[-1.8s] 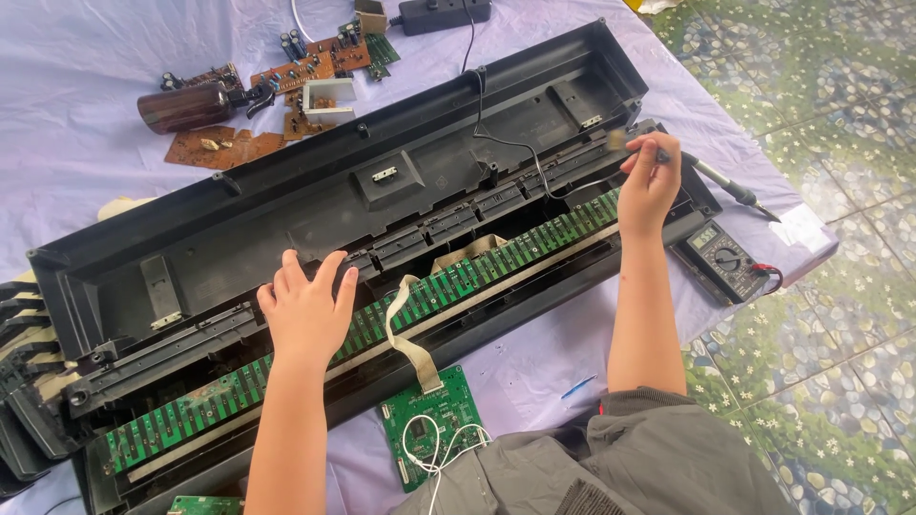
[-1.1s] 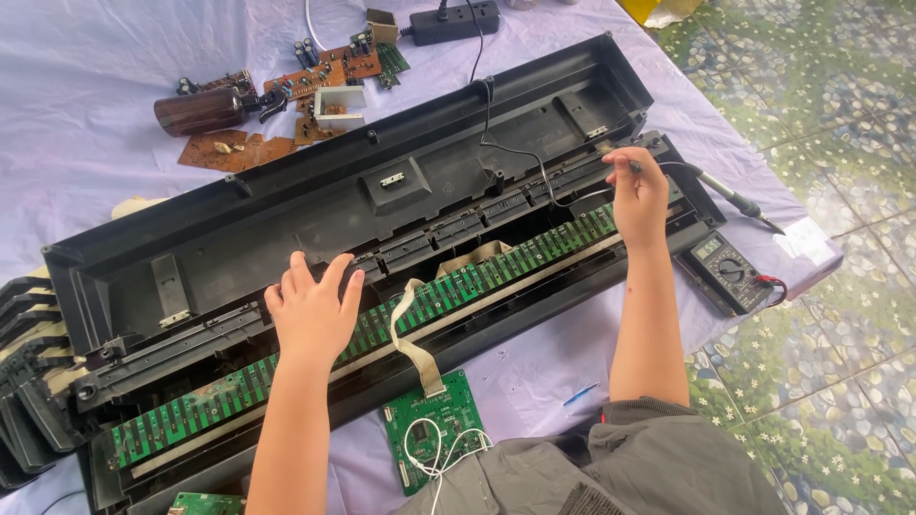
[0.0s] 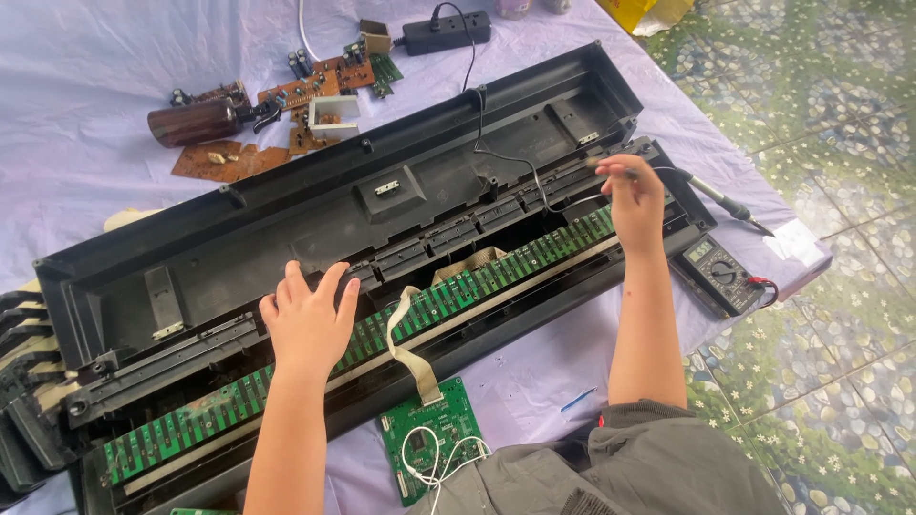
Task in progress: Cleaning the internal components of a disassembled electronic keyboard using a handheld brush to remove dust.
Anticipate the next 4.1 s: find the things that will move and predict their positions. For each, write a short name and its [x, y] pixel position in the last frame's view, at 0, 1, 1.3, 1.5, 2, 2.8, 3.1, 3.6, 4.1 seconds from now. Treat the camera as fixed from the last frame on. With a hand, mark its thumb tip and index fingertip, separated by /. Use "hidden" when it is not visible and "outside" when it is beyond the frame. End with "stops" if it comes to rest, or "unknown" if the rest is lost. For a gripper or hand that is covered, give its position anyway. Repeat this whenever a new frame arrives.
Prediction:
small dark-handled dusting brush: [610, 166] [632, 176] [623, 175] [598, 184] [607, 183] [522, 198] [500, 228] [512, 228] [513, 229]
right hand: [618, 161]/[604, 165] [663, 159]/[640, 156] [648, 161]/[624, 162] [642, 160]/[617, 164] [639, 161]/[615, 172] [532, 222]/[515, 217] [508, 226]/[491, 236] [530, 218]/[507, 231] [535, 215]/[513, 227]

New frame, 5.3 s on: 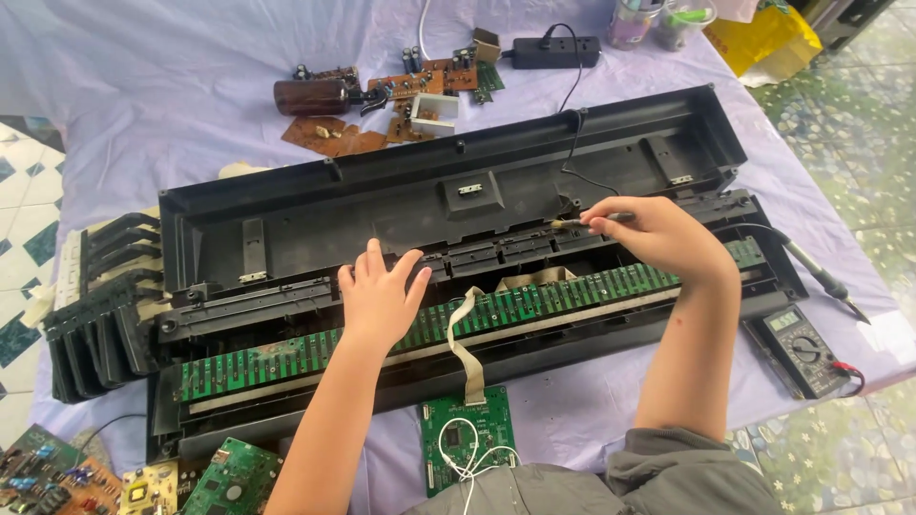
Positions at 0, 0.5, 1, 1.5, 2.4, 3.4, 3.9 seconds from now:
small dark-handled dusting brush: [588, 222] [597, 215] [598, 231] [623, 215] [613, 211] [602, 216] [587, 221]
right hand: [599, 219]/[582, 220] [599, 204]/[585, 205] [605, 214]/[589, 219] [617, 202]/[605, 211] [608, 201]/[595, 209] [598, 198]/[584, 209] [581, 205]/[571, 220]

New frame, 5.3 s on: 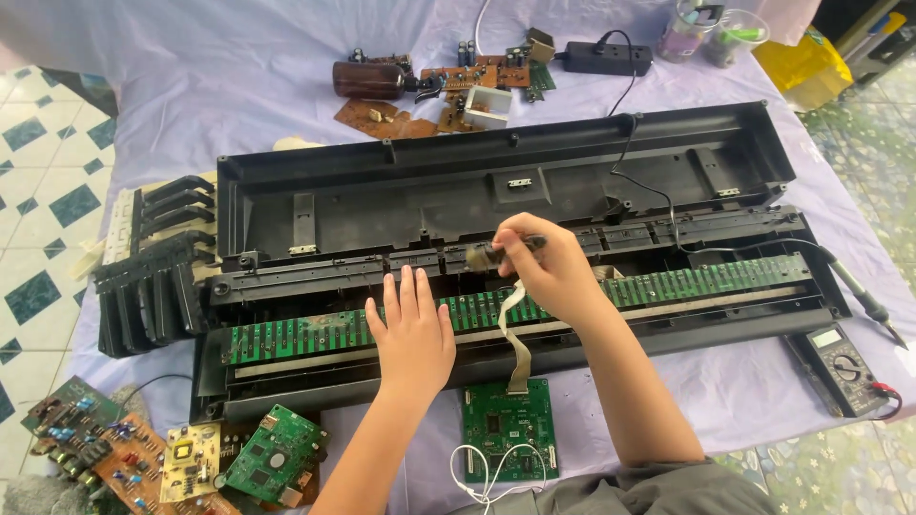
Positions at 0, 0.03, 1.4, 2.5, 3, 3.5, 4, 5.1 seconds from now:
small dark-handled dusting brush: [502, 252] [493, 243] [487, 241] [504, 259] [500, 259] [440, 294] [464, 282] [618, 201]
left hand: [442, 308]/[422, 274] [442, 309]/[422, 274] [424, 321]/[428, 308] [399, 309]/[402, 311] [388, 361]/[394, 361] [382, 323]/[371, 286] [382, 325]/[372, 285] [443, 295]/[433, 263]
right hand: [504, 235]/[491, 248] [497, 236]/[485, 247] [491, 247]/[478, 254] [503, 259]/[495, 271] [495, 266]/[485, 273] [447, 289]/[433, 294] [459, 293]/[451, 293] [601, 200]/[586, 202]

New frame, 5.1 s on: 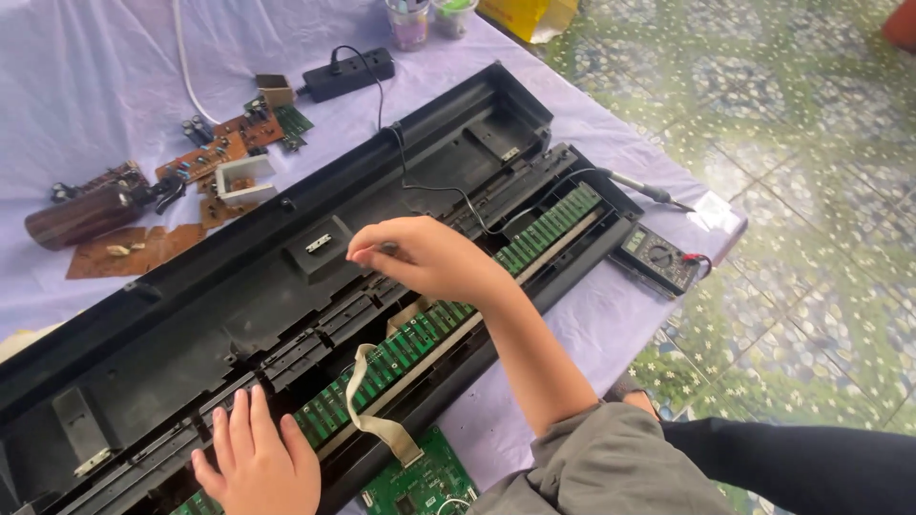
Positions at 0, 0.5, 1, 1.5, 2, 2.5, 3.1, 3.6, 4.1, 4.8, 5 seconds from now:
small dark-handled dusting brush: [381, 253] [400, 249] [458, 190] [473, 187] [503, 186] [492, 189] [461, 211] [401, 248] [405, 240] [402, 242] [402, 233]
right hand: [360, 264]/[353, 269] [381, 251]/[377, 261] [449, 195]/[437, 202] [458, 171]/[449, 180] [491, 179]/[479, 186] [490, 165]/[479, 179] [453, 192]/[445, 205] [388, 239]/[382, 254] [385, 226]/[389, 243] [381, 218]/[391, 241] [385, 203]/[396, 227]

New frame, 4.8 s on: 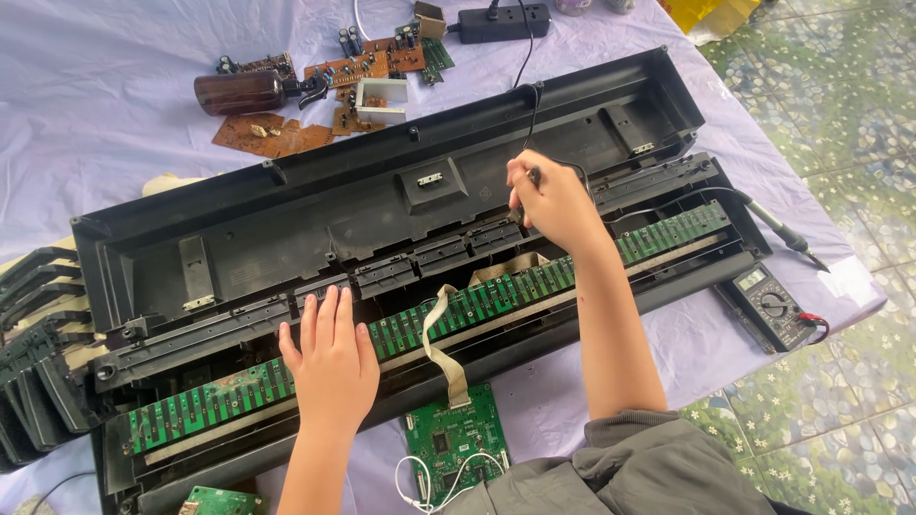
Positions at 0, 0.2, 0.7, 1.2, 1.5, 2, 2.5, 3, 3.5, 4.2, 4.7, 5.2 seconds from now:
small dark-handled dusting brush: [525, 193] [529, 184] [460, 216] [472, 225] [470, 226] [474, 225] [488, 204] [462, 187] [458, 209] [420, 268] [314, 296] [237, 332]
left hand: [360, 330]/[346, 294] [359, 329]/[345, 293] [359, 328]/[348, 294] [359, 327]/[347, 294] [359, 327]/[347, 294] [358, 327]/[346, 293] [360, 329]/[344, 291] [359, 329]/[345, 290] [358, 328]/[343, 291] [330, 336]/[342, 327] [309, 372]/[315, 348] [300, 363]/[256, 345]
right hand: [514, 162]/[513, 189] [525, 148]/[524, 176] [451, 189]/[455, 217] [450, 192]/[463, 227] [447, 196]/[462, 231] [450, 194]/[462, 233] [454, 191]/[465, 216] [453, 203]/[453, 213] [452, 206]/[474, 230] [402, 243]/[404, 276] [282, 276]/[300, 314] [201, 324]/[222, 357]

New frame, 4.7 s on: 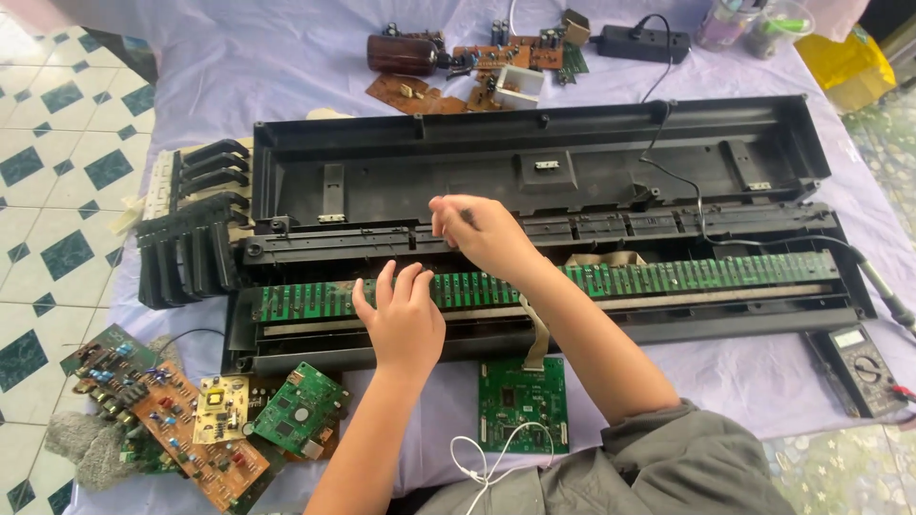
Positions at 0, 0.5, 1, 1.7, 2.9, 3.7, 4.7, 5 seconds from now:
small dark-handled dusting brush: [461, 222] [395, 232] [387, 218] [418, 206] [514, 253] [511, 248] [552, 225] [553, 223]
left hand: [415, 297]/[427, 277] [409, 287]/[380, 260] [410, 289]/[387, 264] [407, 289]/[388, 264] [406, 291]/[384, 259] [404, 289]/[386, 257] [400, 284]/[379, 252] [395, 282]/[376, 254]
right hand: [443, 197]/[444, 234] [373, 216]/[377, 249] [359, 200]/[370, 234] [393, 183]/[396, 222] [487, 247]/[485, 269] [487, 253]/[478, 262] [525, 229]/[529, 229] [531, 230]/[537, 227]

